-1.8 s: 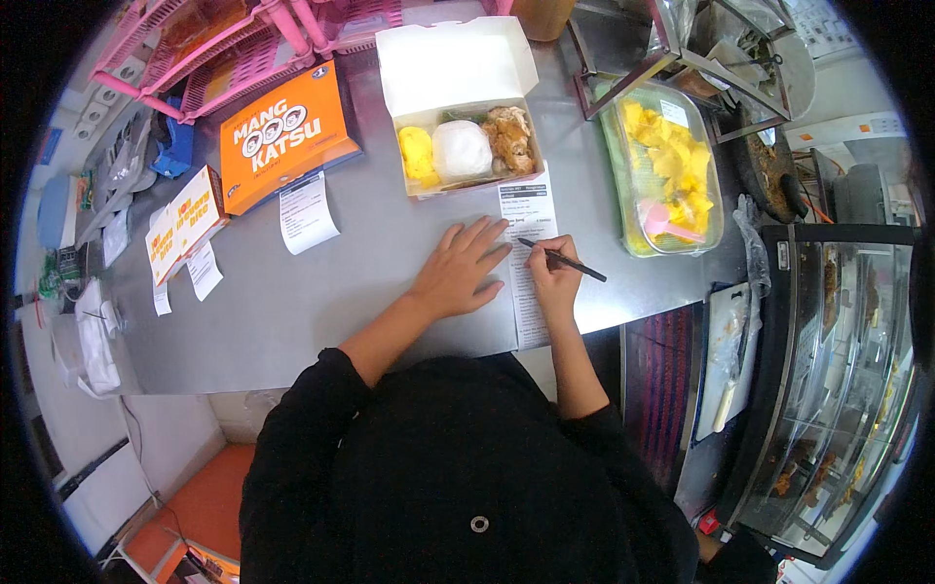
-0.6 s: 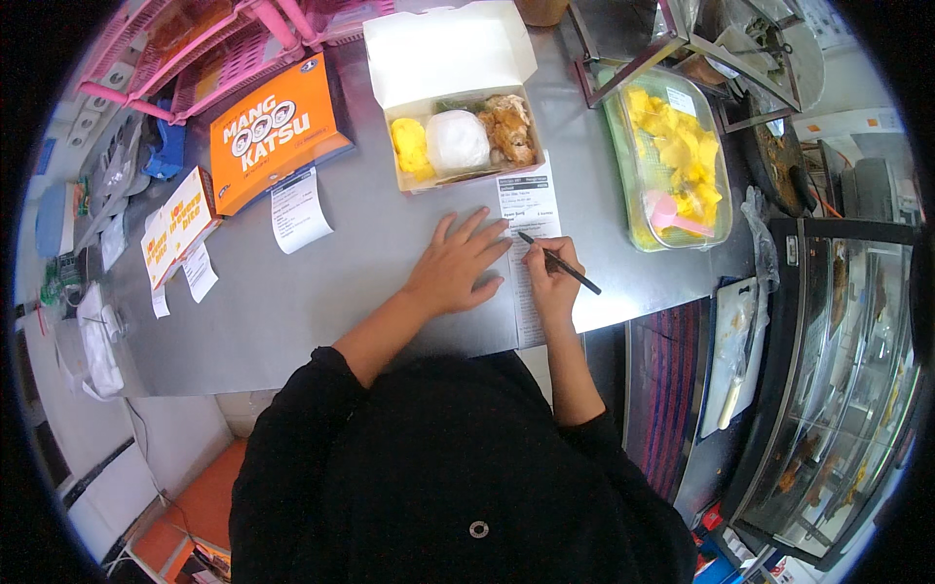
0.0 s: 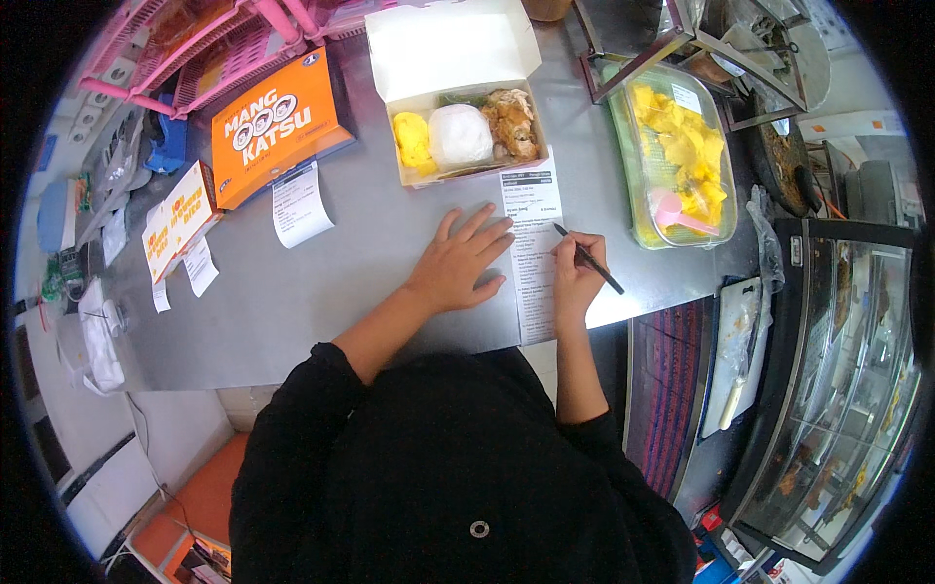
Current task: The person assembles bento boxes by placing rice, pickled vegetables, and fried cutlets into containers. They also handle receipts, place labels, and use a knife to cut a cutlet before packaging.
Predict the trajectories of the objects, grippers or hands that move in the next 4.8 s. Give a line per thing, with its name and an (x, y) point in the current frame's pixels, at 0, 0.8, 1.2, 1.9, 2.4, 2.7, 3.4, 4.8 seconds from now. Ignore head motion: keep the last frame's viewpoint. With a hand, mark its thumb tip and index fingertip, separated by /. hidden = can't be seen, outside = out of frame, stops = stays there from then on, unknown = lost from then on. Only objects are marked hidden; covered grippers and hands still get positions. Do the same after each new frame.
black pen: (589, 258) (573, 275) (565, 278) (565, 283) (577, 286) (567, 291) (507, 248) (507, 248)
red meal box with rice and chicken: (462, 117) (462, 117) (462, 117) (462, 117) (462, 117) (462, 117) (467, 109) (472, 142)
left hand: (499, 280)/(507, 241) (497, 283)/(506, 246) (497, 283)/(507, 245) (495, 284)/(506, 250) (494, 285)/(506, 253) (492, 285)/(506, 254) (398, 49)/(365, 30) (432, 205)/(448, 169)
right hand: (566, 238)/(567, 238) (543, 248)/(546, 252) (535, 250)/(539, 251) (537, 255)/(539, 259) (552, 252)/(554, 257) (537, 261)/(544, 263) (522, 36)/(529, 16) (546, 195)/(531, 167)

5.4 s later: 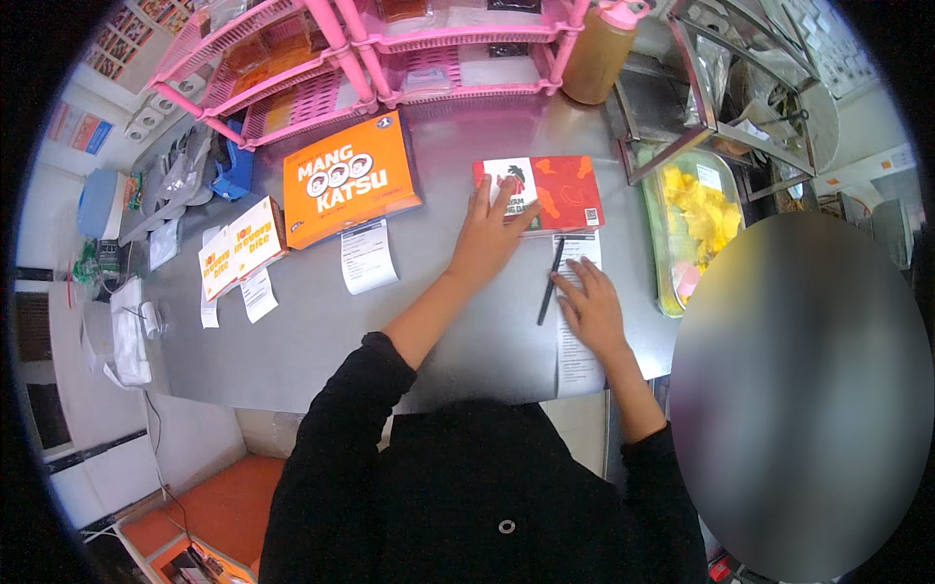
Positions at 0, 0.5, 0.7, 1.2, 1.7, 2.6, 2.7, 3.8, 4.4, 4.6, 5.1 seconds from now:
long printed label strip: hidden (114, 401) (114, 401) (114, 389) (109, 395) (115, 400) (113, 397) (394, 267) (414, 290) (404, 288) (401, 246)
left hand: (522, 235)/(540, 201) (364, 359)/(347, 333) (264, 398)/(247, 389) (126, 377)/(123, 387) (121, 381)/(124, 386) (139, 395)/(148, 397) (141, 393)/(150, 394) (352, 44)/(376, 54) (437, 336)/(445, 337) (438, 333)/(446, 337) (436, 316)/(435, 313)
right hand: (561, 300)/(555, 274) (439, 319)/(425, 296) (245, 385)/(232, 379) (205, 394)/(191, 382) (202, 395)/(191, 385) (184, 403)/(176, 383) (172, 402)/(170, 380) (458, 365)/(459, 327) (472, 337)/(469, 314) (455, 349)/(454, 335) (478, 394)/(476, 388)

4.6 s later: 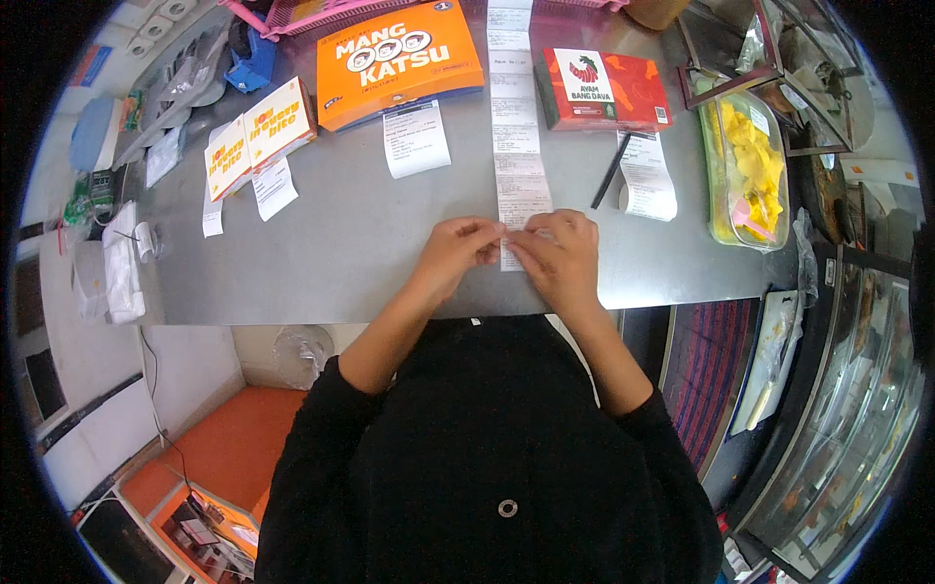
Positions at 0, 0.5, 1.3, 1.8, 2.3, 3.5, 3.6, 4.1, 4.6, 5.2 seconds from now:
red meal box with rice and chicken: (605, 91) (605, 91) (593, 91) (600, 71) (610, 53) (603, 40) (602, 39) (604, 62) stops
order receipt with black header: (647, 177) (647, 177) (647, 177) (647, 177) (647, 177) (647, 177) (647, 177) (677, 123) (675, 132) (685, 117)
long printed label strip: (516, 134) (516, 115) (541, 103) stops
small white label: (514, 255) (523, 270) hidden hidden (623, 81) (599, 58) (597, 56) hidden hidden hidden
left hand: (497, 226)/(502, 232) (491, 209)/(487, 207) (570, 106)/(542, 101) (587, 87)/(571, 43) (576, 79)/(602, 37) (574, 66)/(584, 48) (575, 66)/(586, 48) (601, 105)/(615, 85) (662, 145)/(646, 144) (627, 149)/(606, 131)
right hand: (519, 242)/(521, 226) (541, 295)/(542, 287) (652, 112)/(668, 95) (649, 66)/(676, 68) (636, 89)/(652, 50) (591, 68)/(587, 74) (587, 68)/(584, 73) (675, 145)/(690, 138) (680, 157)/(685, 148) (660, 128)/(679, 109)

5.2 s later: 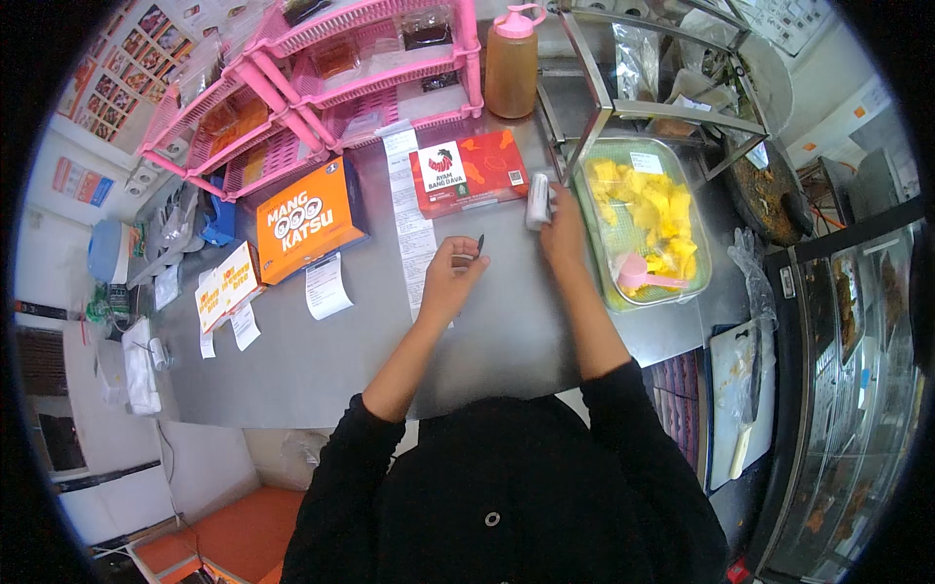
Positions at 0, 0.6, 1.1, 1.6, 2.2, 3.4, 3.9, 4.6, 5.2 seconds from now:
red meal box with rice and chicken: (467, 172) (467, 172) (467, 172) (473, 174) (477, 172) hidden (517, 236) stops
order receipt with black header: (539, 201) (500, 284) (535, 336) (542, 330) (515, 263) hidden hidden (575, 313) (575, 313)
red and green takeaway box: hidden hidden hidden hidden hidden outside outside outside (745, 510)
left hand: (485, 257)/(469, 245) (496, 277)/(495, 240) (532, 370)/(530, 363) (440, 222)/(441, 144) (446, 216)/(460, 145) outside outside outside (714, 496)/(698, 488)
right hand: (535, 217)/(549, 190) (550, 264)/(543, 243) (566, 298)/(567, 286) (534, 280)/(535, 263) (507, 231)/(508, 207) outside outside outside/(728, 582) (734, 546)/(757, 539)

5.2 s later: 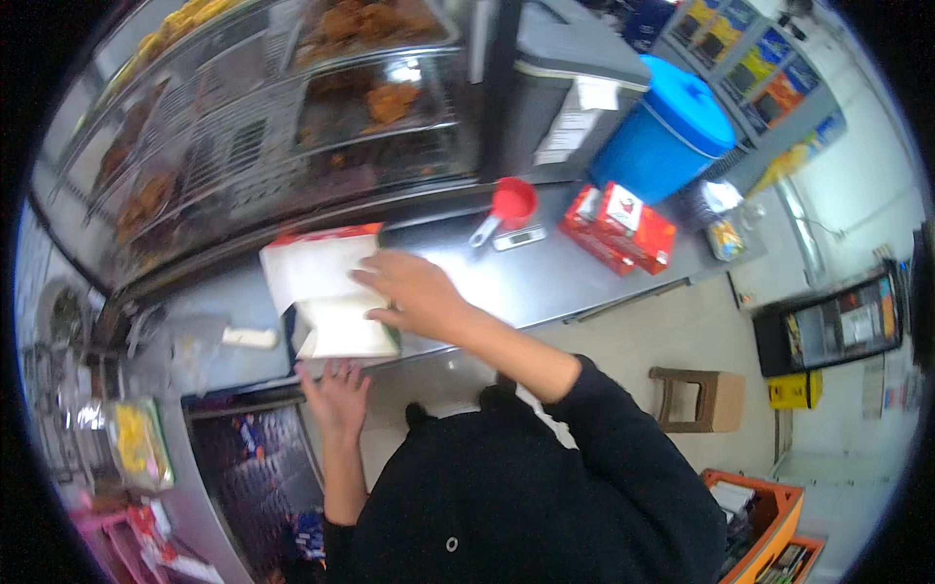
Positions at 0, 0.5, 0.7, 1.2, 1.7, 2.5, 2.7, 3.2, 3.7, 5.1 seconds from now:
red and green takeaway box: (637, 226) (594, 248) (584, 274) (687, 273) (577, 287) (480, 264) stops
red takeaway box: (590, 237) (590, 237) (590, 237) (590, 237) (590, 237) (625, 284) (611, 252) (659, 287) (590, 252) hidden
left hand: (294, 371)/(329, 357) (577, 316)/(537, 262) (574, 291)/(539, 253) (705, 329)/(681, 246) (451, 350)/(452, 340) (630, 298)/(579, 247) (631, 278)/(568, 226) (666, 338)/(640, 261) (460, 455)/(421, 431) (213, 530)/(197, 524)
right hand: (385, 305)/(374, 260) (613, 286)/(609, 210) (633, 273)/(621, 229) (682, 275)/(678, 256) (595, 272)/(589, 254) (649, 292)/(629, 263) (685, 267)/(685, 249) (673, 279)/(673, 270) (590, 221)/(589, 203) (187, 496)/(169, 472)

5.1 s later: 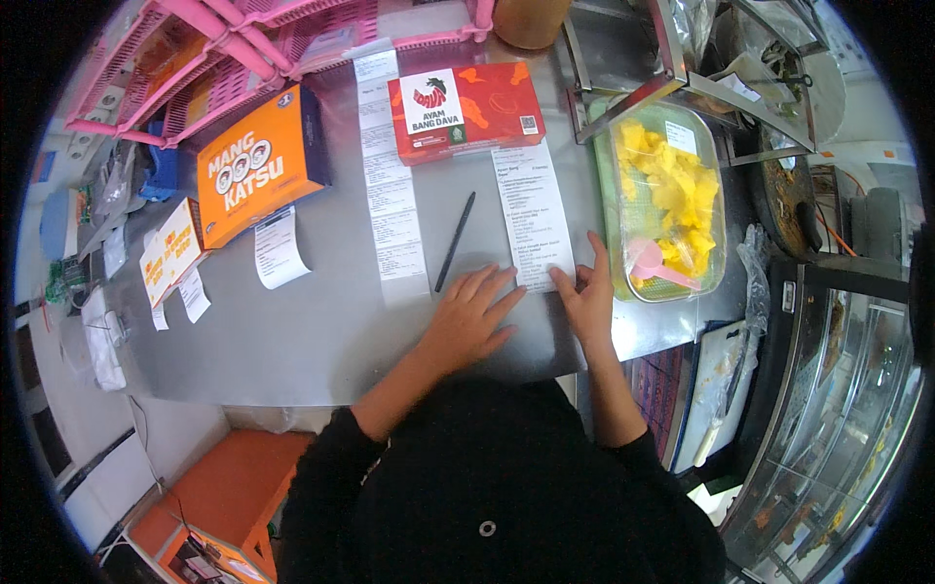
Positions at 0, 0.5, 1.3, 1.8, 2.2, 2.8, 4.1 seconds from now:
order receipt with black header: (533, 215) (533, 215) (534, 212) (580, 254) hidden hidden hidden
red takeaway box: hidden hidden hidden outside outside (661, 582) (650, 555)
left hand: (508, 329)/(515, 293) (520, 329)/(530, 291) (513, 231)/(520, 184) (589, 392)/(598, 374) (604, 571)/(612, 573) outside (634, 556)/(649, 547)
right hand: (556, 272)/(590, 236) (572, 290)/(598, 257) (570, 236)/(565, 205) (550, 504)/(557, 495) outside outside outside

